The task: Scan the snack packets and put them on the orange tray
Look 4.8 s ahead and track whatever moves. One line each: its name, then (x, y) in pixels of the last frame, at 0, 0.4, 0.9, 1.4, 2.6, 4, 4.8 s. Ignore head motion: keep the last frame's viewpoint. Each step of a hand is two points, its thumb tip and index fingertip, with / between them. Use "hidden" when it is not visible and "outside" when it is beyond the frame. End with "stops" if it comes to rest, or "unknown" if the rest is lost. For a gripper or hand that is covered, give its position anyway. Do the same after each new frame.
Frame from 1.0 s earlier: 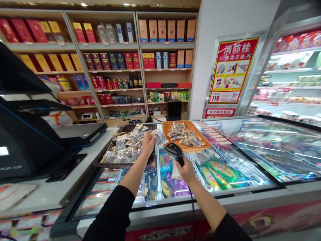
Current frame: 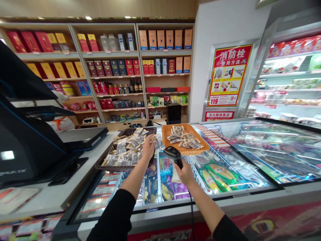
black handheld barcode scanner: (175, 156) (180, 155) (206, 151) (208, 150) (174, 158) (211, 150) (174, 157)
clear snack packet: (156, 141) (138, 137) hidden hidden hidden hidden hidden
clear snack packet: hidden hidden hidden hidden hidden (183, 135) (157, 142)
left hand: (156, 140)/(155, 135) (140, 142)/(143, 137) (183, 141)/(184, 141) unknown
right hand: (175, 163)/(175, 164) (178, 161)/(179, 163) (202, 152)/(203, 157) (204, 152)/(205, 157) (174, 166)/(175, 167) (208, 153)/(209, 158) (172, 164)/(173, 166)

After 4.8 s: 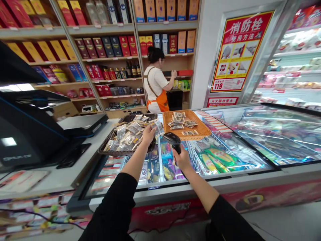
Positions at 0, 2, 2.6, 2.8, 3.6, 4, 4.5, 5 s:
black handheld barcode scanner: (174, 142) (208, 137) (174, 142) (174, 141) (179, 141) (203, 134) (200, 132) (182, 137)
clear snack packet: hidden (173, 120) (154, 127) (154, 127) (135, 129) hidden hidden hidden
clear snack packet: hidden hidden hidden hidden hidden (179, 124) (179, 127) (159, 130)
left hand: (157, 127)/(156, 126) (173, 117)/(174, 120) (157, 128)/(157, 127) (156, 128)/(156, 128) (144, 134)/(146, 129) (179, 125)/(179, 125) (180, 127)/(178, 123) (163, 125)/(159, 123)
right hand: (172, 149)/(173, 150) (204, 138)/(205, 143) (173, 148)/(174, 149) (173, 148)/(173, 150) (176, 146)/(177, 149) (200, 135)/(200, 140) (198, 134)/(199, 138) (180, 143)/(182, 146)

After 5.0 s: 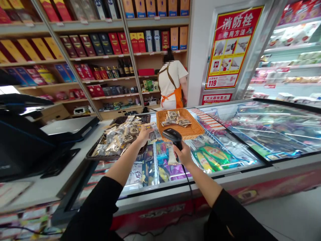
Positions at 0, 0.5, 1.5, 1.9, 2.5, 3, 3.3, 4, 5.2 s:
black handheld barcode scanner: (175, 139) (166, 147) (174, 144) (200, 136) (201, 134) (203, 138) (179, 141) (168, 146) (191, 143)
clear snack packet: (152, 132) (149, 130) (130, 125) hidden hidden hidden hidden hidden hidden
clear snack packet: hidden hidden hidden (186, 121) (186, 124) (171, 128) (156, 126) (149, 130) (140, 138)
left hand: (156, 127)/(151, 124) (151, 130)/(149, 127) (140, 131)/(140, 121) (183, 127)/(185, 122) (188, 127)/(189, 124) (170, 132)/(170, 131) (156, 131)/(153, 129) (153, 132)/(147, 132) (165, 131)/(168, 127)
right hand: (173, 145)/(175, 147) (166, 154)/(167, 154) (172, 149)/(173, 151) (198, 138)/(199, 142) (198, 136)/(198, 139) (199, 141)/(201, 145) (177, 146)/(178, 149) (166, 155)/(167, 153) (187, 146)/(188, 150)

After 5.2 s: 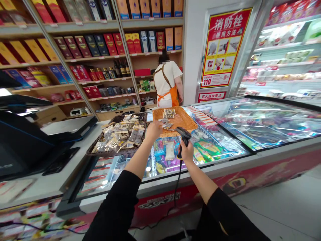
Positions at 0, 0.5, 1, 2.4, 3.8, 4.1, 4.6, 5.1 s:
black handheld barcode scanner: (184, 137) (190, 138) (189, 138) (169, 139) (167, 140) (173, 140) (179, 135) (181, 135)
clear snack packet: hidden hidden hidden (146, 128) (137, 124) hidden hidden hidden
right hand: (180, 140)/(181, 143) (187, 139)/(188, 144) (187, 140)/(187, 144) (167, 142)/(169, 145) (166, 146)/(167, 148) (171, 142)/(172, 145) (176, 138)/(177, 141) (178, 138)/(179, 141)

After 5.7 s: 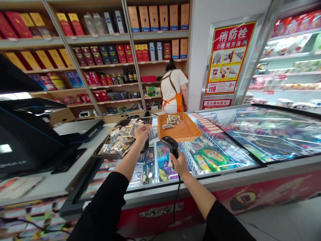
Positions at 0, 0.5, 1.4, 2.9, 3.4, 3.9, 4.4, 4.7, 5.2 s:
black handheld barcode scanner: (171, 146) (166, 149) (175, 146) (192, 135) (188, 138) (181, 136) (172, 143) (167, 146) (166, 147)
clear snack packet: (149, 129) (151, 135) (119, 132) hidden hidden hidden hidden hidden hidden
clear snack packet: (168, 126) (168, 126) (168, 126) (170, 126) (170, 128) (157, 139) (157, 131) (149, 134) (150, 135)
left hand: (153, 127)/(151, 125) (149, 128)/(148, 127) (128, 132)/(130, 131) (171, 130)/(168, 128) (169, 129)/(171, 124) (165, 140)/(162, 131) (159, 132)/(158, 131) (152, 133)/(152, 133) (153, 133)/(153, 132)
right hand: (170, 153)/(171, 154) (166, 157)/(167, 156) (173, 152)/(175, 154) (189, 136)/(190, 141) (185, 140)/(187, 143) (178, 138)/(178, 139) unknown

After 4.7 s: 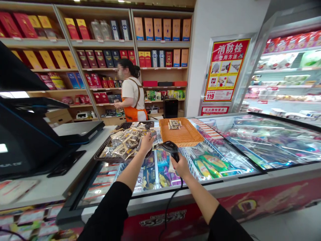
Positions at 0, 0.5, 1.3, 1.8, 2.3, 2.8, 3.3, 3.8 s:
black handheld barcode scanner: (171, 150) (170, 151) (182, 152) (178, 153) (183, 151) (205, 139) (199, 140) (197, 138)
clear snack packet: (175, 125) (175, 125) (175, 125) (175, 125) (175, 125) (175, 125) (174, 124) (182, 130)
left hand: (155, 136)/(155, 136) (156, 136)/(156, 136) (140, 138)/(141, 131) (143, 135)/(137, 128) (146, 128)/(141, 122) (188, 145)/(184, 147) (176, 130)/(175, 121) (180, 134)/(181, 132)
right hand: (170, 156)/(172, 157) (169, 158)/(170, 159) (179, 154)/(181, 157) (174, 154)/(176, 158) (179, 151)/(181, 156) (201, 140)/(202, 145) (195, 143)/(196, 146) (194, 141)/(196, 144)

